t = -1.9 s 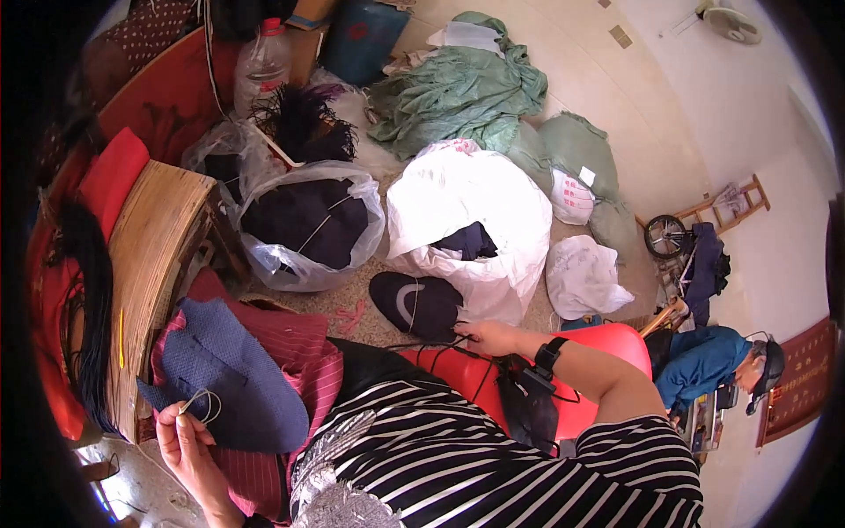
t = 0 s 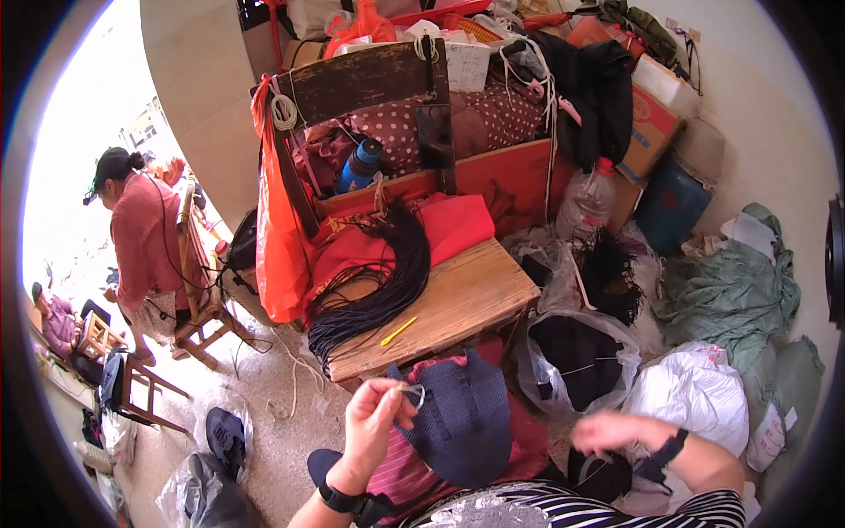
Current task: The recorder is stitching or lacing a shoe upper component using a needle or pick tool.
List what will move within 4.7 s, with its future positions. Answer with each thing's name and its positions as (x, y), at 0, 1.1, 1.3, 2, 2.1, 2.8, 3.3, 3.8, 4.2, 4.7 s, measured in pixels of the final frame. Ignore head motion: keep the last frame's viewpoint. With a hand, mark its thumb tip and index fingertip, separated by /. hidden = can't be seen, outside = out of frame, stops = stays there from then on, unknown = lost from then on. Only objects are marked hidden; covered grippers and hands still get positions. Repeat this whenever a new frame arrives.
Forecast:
cream rubber band loop: (413, 396) (434, 333) (439, 341) (456, 297) (455, 294) (461, 288) stops
yellow lacing needle: (399, 330) (399, 330) (399, 330) (399, 330) (399, 330) (395, 337) (400, 327) (403, 290) (405, 283) (457, 454)
dark shoelace cord: hidden hidden hidden hidden hidden hidden hidden (364, 324) (326, 396) (399, 441)
left hand: (394, 389)/(401, 388) (407, 320)/(414, 317) (411, 329)/(416, 326) (403, 348)/(413, 342) (402, 350)/(412, 345) (358, 347)/(369, 359) (383, 323)/(377, 315) (359, 318)/(362, 316) (270, 381)/(276, 377) (378, 437)/(366, 438)
right hand: (573, 446)/(577, 450) (428, 321)/(427, 325) (441, 330)/(440, 336) (452, 281)/(452, 286) (454, 277)/(452, 282) (411, 338)/(412, 334) (416, 332)/(409, 323) (414, 296)/(404, 290) (415, 286)/(410, 284) (448, 469)/(440, 482)

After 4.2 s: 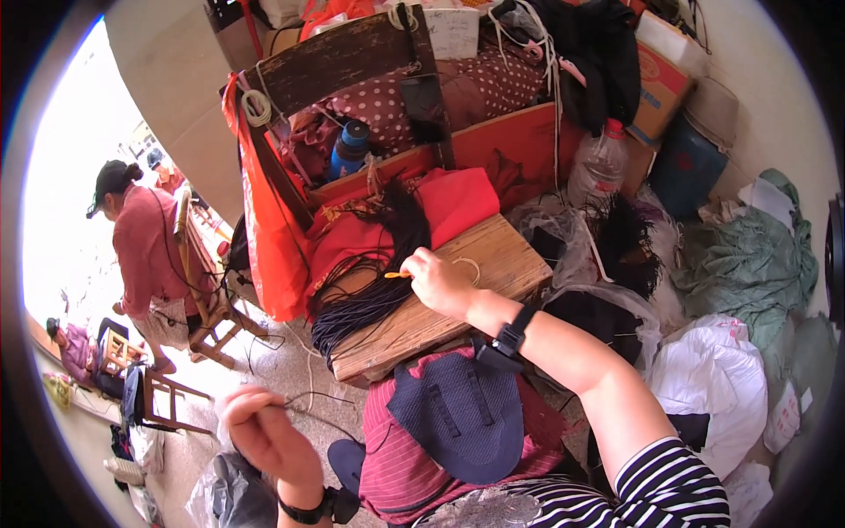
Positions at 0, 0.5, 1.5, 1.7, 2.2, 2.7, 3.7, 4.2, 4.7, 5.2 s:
yellow lacing needle: (397, 275) (445, 471) (470, 458) (473, 447) (433, 432) (440, 398) (421, 417) (425, 424) stops
dark shoelace cord: (317, 412) (399, 448) (468, 444) (372, 447) (436, 409) (441, 406) (428, 407) (428, 411) stops
left hand: (260, 402)/(264, 398) (379, 444)/(365, 447) (462, 453)/(457, 444) (450, 441)/(451, 436) (440, 414)/(448, 397) (430, 404)/(435, 391) (426, 403)/(429, 401) (427, 409)/(429, 408) (425, 411)/(427, 411) (427, 410)/(434, 411)
right hand: (409, 276)/(405, 274) (451, 476)/(444, 486) (494, 447)/(494, 438) (495, 436)/(494, 430) (446, 425)/(448, 412) (456, 396)/(460, 400) (441, 413)/(443, 411) (443, 420)/(445, 416) stops

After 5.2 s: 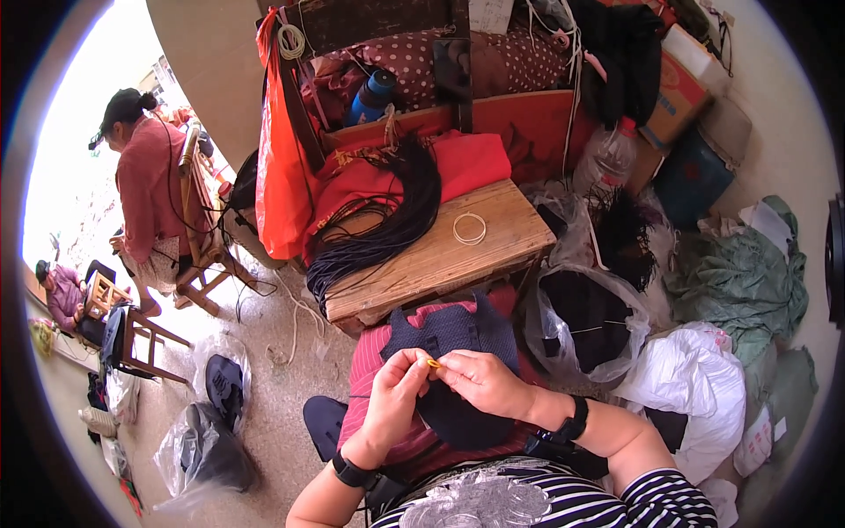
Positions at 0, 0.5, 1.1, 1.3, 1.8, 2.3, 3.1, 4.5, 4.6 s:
yellow lacing needle: (434, 364) (436, 362) (456, 363) (463, 364) (480, 365) (477, 376) (489, 350) (640, 235) (631, 241)
dark shoelace cord: (428, 364) (431, 363) (360, 399) (361, 399) (378, 380) (371, 389) (368, 396) hidden hidden
left hand: (423, 360)/(430, 362) (428, 363)/(433, 364) (454, 372)/(454, 360) (457, 369)/(455, 359) (453, 356)/(457, 355) (469, 383)/(466, 368) (472, 374)/(481, 373) (476, 440)/(489, 427) (477, 441)/(490, 428)
right hand: (439, 374)/(440, 374) (441, 376)/(442, 377) (460, 372)/(456, 373) (468, 367)/(462, 375) (490, 366)/(478, 371) (488, 376)/(483, 377) (471, 372)/(468, 370) (663, 246)/(653, 226) (654, 252)/(643, 233)

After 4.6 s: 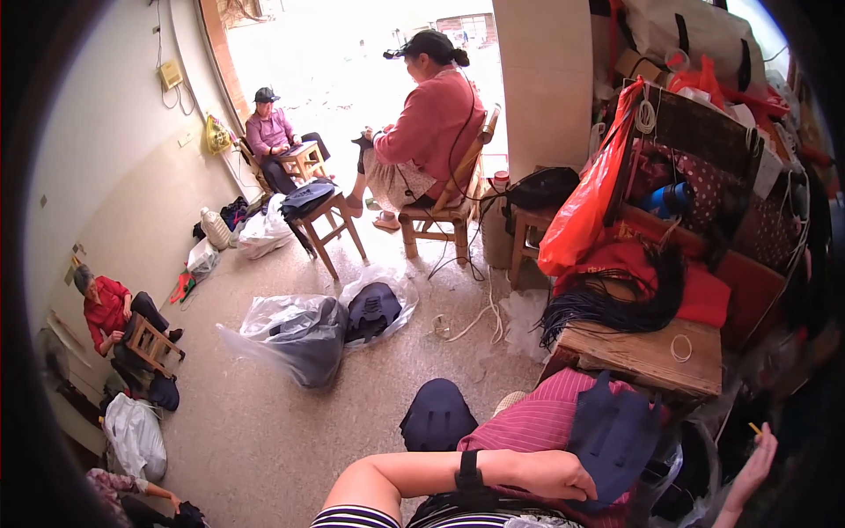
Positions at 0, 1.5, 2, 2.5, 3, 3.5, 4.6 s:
yellow lacing needle: (757, 429) (639, 448) (640, 432) (619, 428) (616, 429) (618, 430) hidden
dark shoelace cord: hidden (642, 496) (648, 499) (625, 495) (628, 432) (623, 432) (572, 404)
left hand: (579, 498)/(593, 495) (582, 466)/(606, 455) (581, 462)/(605, 454) (596, 457)/(613, 449) (601, 433)/(601, 427) (603, 439)/(601, 431) (501, 370)/(499, 367)
right hand: (763, 447)/(766, 428) (649, 462)/(653, 458) (652, 442)/(654, 439) (624, 431)/(627, 428) (629, 416)/(622, 429) (628, 415)/(628, 430) (627, 431)/(630, 438)

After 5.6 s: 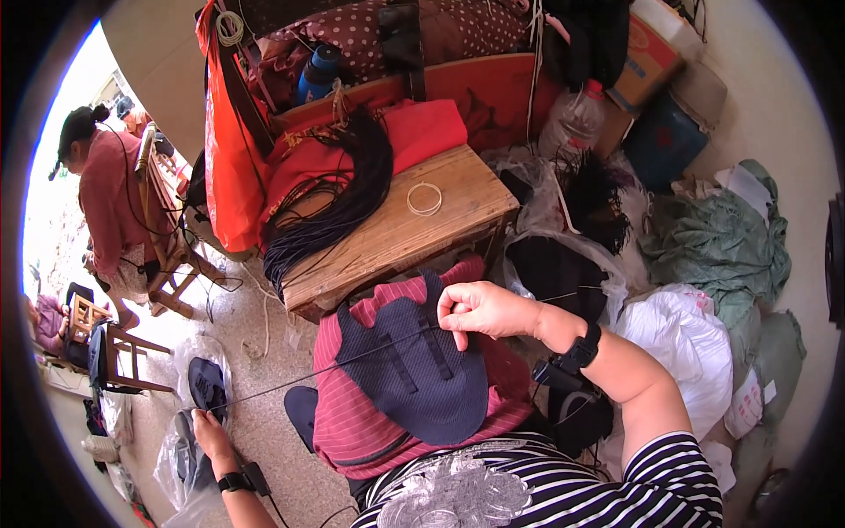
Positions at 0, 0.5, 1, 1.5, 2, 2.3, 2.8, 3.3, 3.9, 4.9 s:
navy knit shoe upper: (419, 364) (417, 365) (426, 362) (426, 364) (424, 366) (423, 363) (422, 362) (420, 361) (443, 360) (441, 362)
yellow lacing needle: hidden hidden hidden hidden hidden hidden (420, 378) (637, 198) (461, 322) (408, 333)
dark shoelace cord: (330, 368) (372, 351) (433, 327) (429, 332) (418, 337) (419, 333) (427, 337) (430, 326) (511, 360) (438, 330)
left hand: (206, 410)/(203, 414) (278, 378)/(276, 376) (416, 354)/(411, 348) (413, 350)/(401, 347) (401, 356)/(392, 353) (401, 365)/(392, 356) (408, 383)/(394, 355) (438, 403)/(449, 377) (412, 354)/(418, 340) (393, 344)/(389, 338)
right hand: (443, 325)/(444, 325) (451, 309)/(464, 298) (456, 314)/(460, 301) (447, 333)/(450, 317) (437, 331)/(440, 322) (452, 334)/(441, 316) (444, 383)/(430, 367) (641, 220)/(628, 211) (485, 320)/(492, 314) (421, 321)/(442, 328)

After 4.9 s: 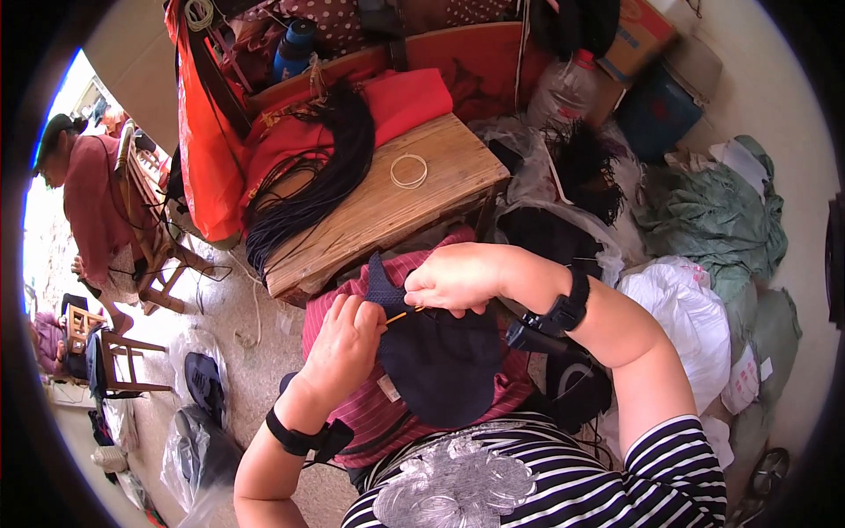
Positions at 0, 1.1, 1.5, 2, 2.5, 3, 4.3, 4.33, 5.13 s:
yellow lacing needle: (399, 315) (392, 328) (409, 317) (388, 350) (251, 349) (182, 341) (410, 327) (409, 326) (440, 320)
dark shoelace cord: (429, 310) (441, 322) (448, 322) (435, 334) (421, 324) (310, 335) (346, 326) (346, 328) (336, 329)
left hand: (384, 327)/(379, 322) (394, 342)/(380, 337) (401, 335)/(389, 332) (384, 361)/(374, 358) (377, 343)/(377, 337) (186, 352)/(194, 351) (382, 332)/(386, 327) (383, 332)/(384, 325) (418, 333)/(416, 328)
right hand: (411, 302)/(434, 308) (457, 268)/(470, 270) (456, 311)/(446, 293) (453, 315)/(439, 297) (455, 312)/(439, 293) (461, 303)/(447, 289) (450, 299)/(436, 285) stops

